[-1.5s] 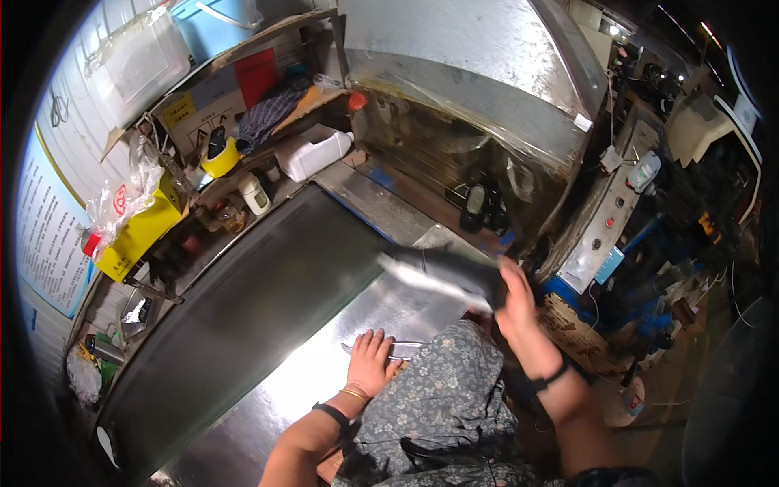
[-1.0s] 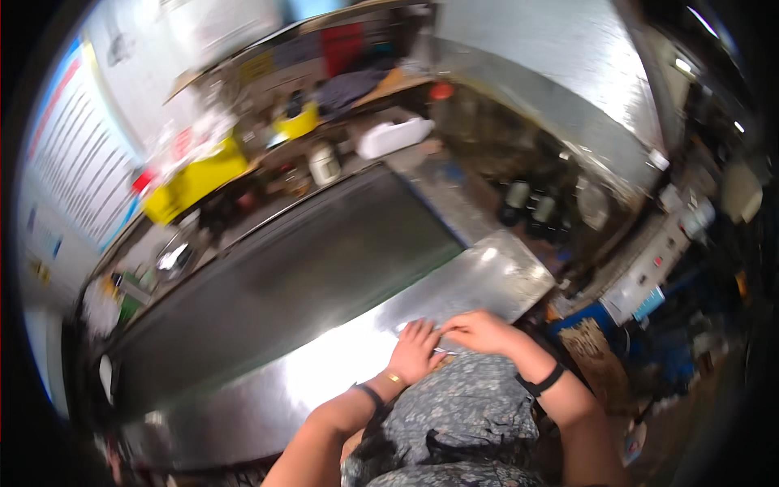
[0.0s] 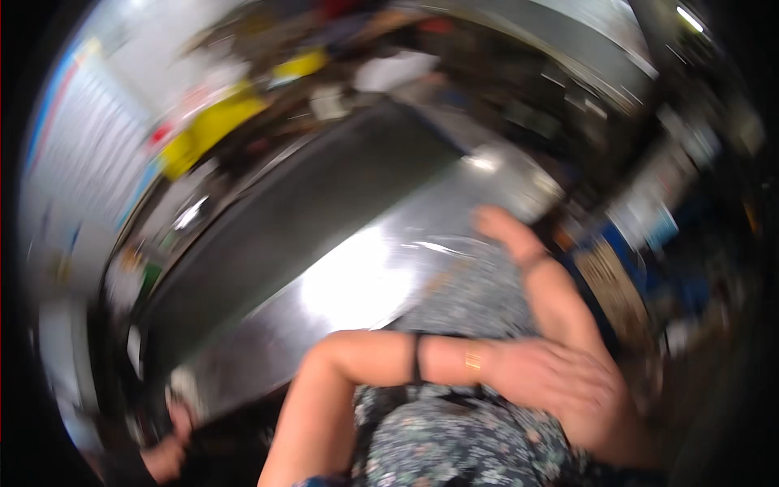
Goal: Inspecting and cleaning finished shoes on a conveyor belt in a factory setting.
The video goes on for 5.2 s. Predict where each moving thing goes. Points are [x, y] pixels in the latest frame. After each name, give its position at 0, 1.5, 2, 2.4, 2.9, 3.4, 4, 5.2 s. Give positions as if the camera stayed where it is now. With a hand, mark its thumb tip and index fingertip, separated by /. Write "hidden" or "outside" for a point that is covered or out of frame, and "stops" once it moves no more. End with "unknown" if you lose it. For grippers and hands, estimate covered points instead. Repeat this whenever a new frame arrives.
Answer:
left hand: [556, 413]/[587, 405] outside [549, 391]/[578, 363] outside/[618, 469] [525, 395]/[554, 384] [558, 459]/[605, 447] [618, 432]/[642, 410] [587, 471]/[626, 442]
right hand: [475, 225]/[477, 225] [464, 228]/[461, 223] [473, 231]/[470, 230] [471, 232]/[469, 230] [476, 232]/[473, 229] [472, 231]/[470, 228] [477, 229]/[474, 226] [453, 234]/[455, 228]

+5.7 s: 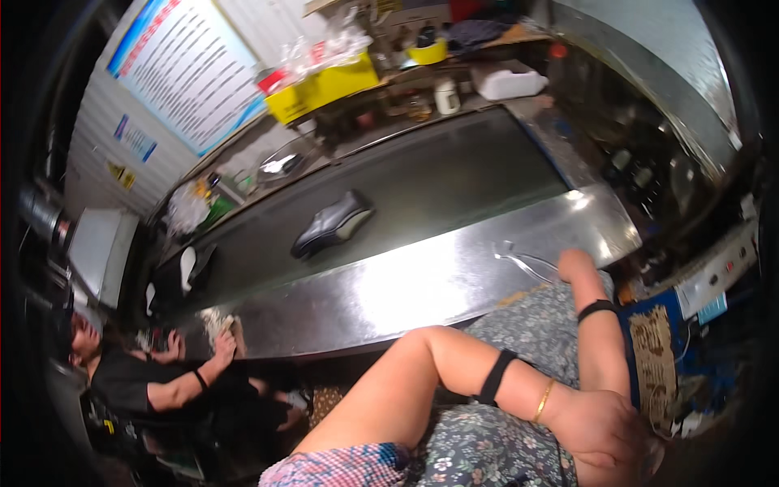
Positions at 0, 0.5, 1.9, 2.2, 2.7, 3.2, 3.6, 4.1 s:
black leather shoe with white insole: [332, 225] [332, 225] [540, 194] [614, 306] [635, 315] [624, 306] [610, 318] [616, 321]
left hand: [605, 456]/[628, 442] [365, 231]/[371, 224] [482, 281]/[528, 297] [609, 325]/[612, 248] [598, 310]/[603, 250] [600, 286]/[607, 249] [589, 295]/[587, 265] [564, 270]/[577, 269]
right hand: [554, 262]/[557, 262] [560, 251]/[564, 254] [645, 221]/[623, 181] [609, 291]/[612, 266] [601, 290]/[604, 268] [598, 333]/[590, 330] [585, 325]/[587, 319] [585, 335]/[593, 317]

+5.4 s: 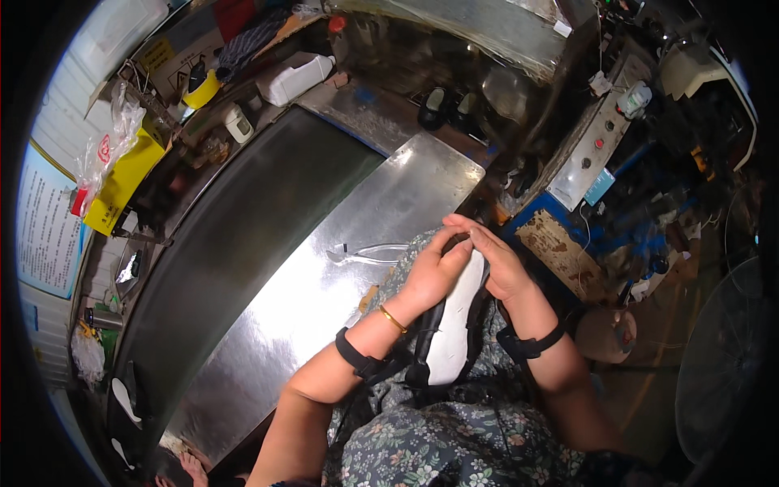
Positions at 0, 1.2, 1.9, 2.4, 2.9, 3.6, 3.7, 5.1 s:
black leather shoe with white insole: [452, 317] [435, 310] [365, 316] [365, 309] [364, 307] [363, 306] [362, 310] [440, 333]
metal lasting pliers: [362, 254] [362, 254] [357, 247] [298, 168] [330, 243] [342, 258] [344, 258] [351, 249]
left hand: [466, 245]/[468, 231] [424, 246]/[443, 229] [330, 284]/[313, 275] [356, 282]/[315, 278] [356, 283]/[315, 277] [355, 283]/[318, 276] [355, 283]/[318, 276] [371, 280]/[366, 258]
right hand: [484, 226]/[457, 220] [448, 266]/[447, 225] [375, 257]/[381, 246] [301, 204]/[319, 217] [339, 251]/[363, 268] [353, 266]/[365, 267] [356, 272]/[368, 273] [507, 296]/[481, 280]

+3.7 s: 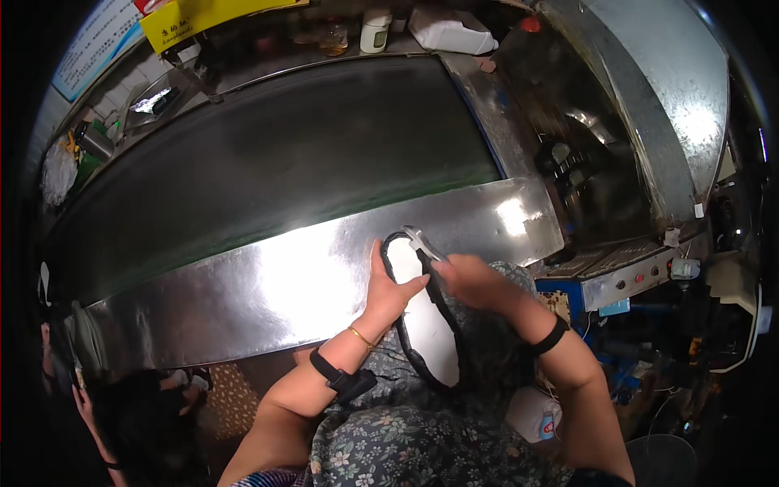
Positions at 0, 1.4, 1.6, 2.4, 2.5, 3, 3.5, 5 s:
black leather shoe with white insole: [421, 310] [507, 381] [535, 258] [552, 132] stops
left hand: [426, 279]/[380, 242] [427, 276]/[434, 253] [423, 274]/[429, 251] [424, 273]/[430, 248] [423, 258]/[426, 238] [612, 330]/[622, 318] unknown
right hand: [438, 273]/[444, 278] [563, 375]/[543, 347] [587, 279]/[561, 259] [459, 272]/[459, 264] [454, 271]/[455, 265] [465, 269]/[461, 257] [458, 269]/[456, 259] [471, 273]/[471, 262]

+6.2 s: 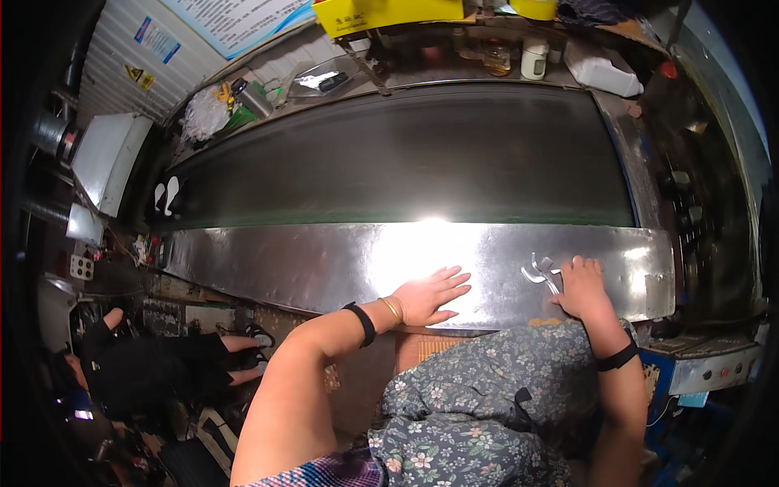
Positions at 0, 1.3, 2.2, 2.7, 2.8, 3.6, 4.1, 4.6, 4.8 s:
metal lasting pliers: [545, 275] [554, 373] [489, 433] [484, 437] [485, 438] [528, 407] [543, 256] [548, 271] [548, 271]
right hand: [555, 298]/[568, 272] [533, 414]/[531, 412] [490, 473]/[488, 455] [484, 478]/[474, 452] [486, 478]/[474, 451] [527, 447]/[528, 431] [535, 285]/[540, 271] [470, 379]/[473, 365] [485, 366]/[480, 365]

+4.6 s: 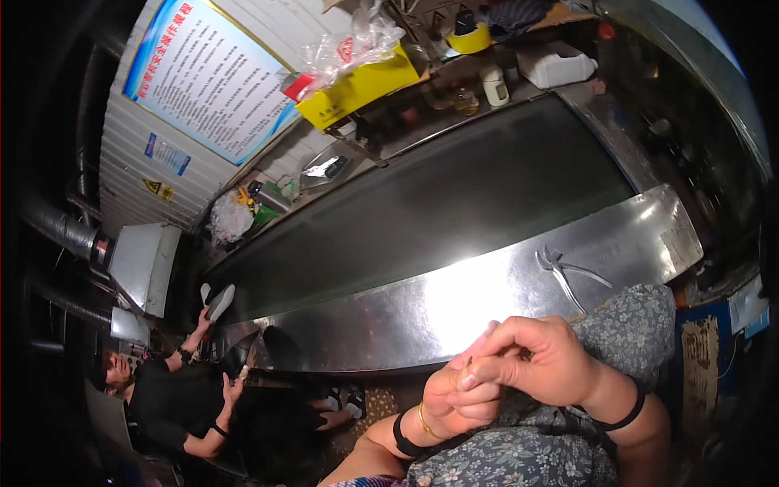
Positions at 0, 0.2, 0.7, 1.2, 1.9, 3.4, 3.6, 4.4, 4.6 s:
left hand: [470, 360]/[470, 365] [475, 375]/[488, 356] [502, 376]/[533, 345] [487, 376]/[485, 380] [468, 390]/[486, 366] [507, 421]/[531, 387] [489, 399]/[512, 387] [504, 414]/[519, 399] [507, 422]/[521, 411]
right hand: [479, 370]/[482, 361] [491, 358]/[491, 360] [505, 392]/[517, 386] [497, 372]/[507, 377] [470, 405]/[483, 384] [521, 417]/[533, 413] [533, 422]/[535, 404] [577, 430]/[575, 422] [577, 426]/[576, 422]

